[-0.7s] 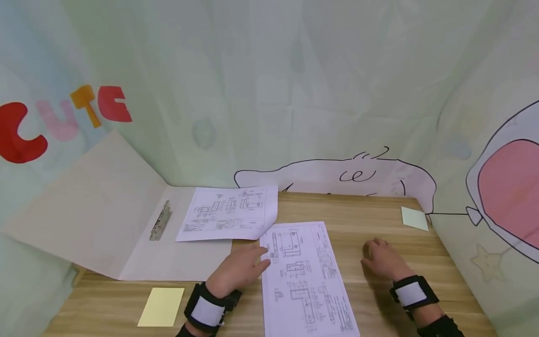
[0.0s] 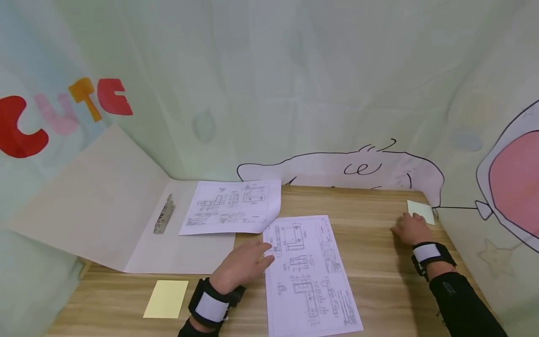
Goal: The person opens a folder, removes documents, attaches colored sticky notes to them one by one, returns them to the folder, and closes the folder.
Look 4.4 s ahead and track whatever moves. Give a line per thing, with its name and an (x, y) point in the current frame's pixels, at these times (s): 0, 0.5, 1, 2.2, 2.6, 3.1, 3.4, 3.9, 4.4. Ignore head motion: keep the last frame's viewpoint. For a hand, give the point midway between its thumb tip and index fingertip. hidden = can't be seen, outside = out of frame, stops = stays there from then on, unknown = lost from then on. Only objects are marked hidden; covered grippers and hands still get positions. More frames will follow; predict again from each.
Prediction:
green sticky note pad: (421, 211) (420, 209) (418, 209) (403, 216) (389, 224) (378, 227) (365, 225) (330, 229) (306, 240)
left hand: (262, 250) (269, 257) (277, 266) (283, 268) (285, 270) (288, 270) (291, 264) (291, 260) (293, 232)
right hand: (385, 222) (395, 218) (400, 219) (391, 224) (384, 232) (370, 235) (355, 231) (322, 231) (299, 235)

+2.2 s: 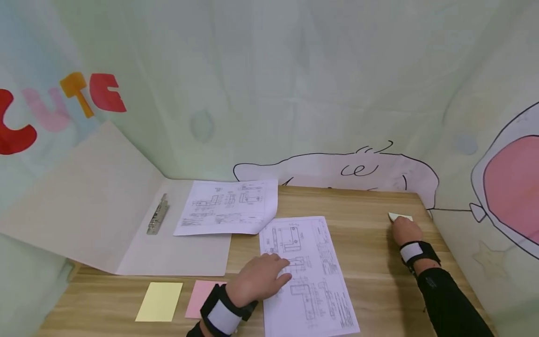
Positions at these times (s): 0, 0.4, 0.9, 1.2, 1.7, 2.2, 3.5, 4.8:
green sticky note pad: (400, 217) (386, 225) (376, 227) (363, 225) (329, 229) (305, 239) (297, 241) (300, 245)
left hand: (280, 269) (283, 271) (286, 271) (289, 265) (289, 261) (290, 233) (281, 224) (285, 236)
right hand: (387, 225) (380, 234) (367, 236) (352, 232) (319, 231) (297, 235) (289, 250) (294, 248)

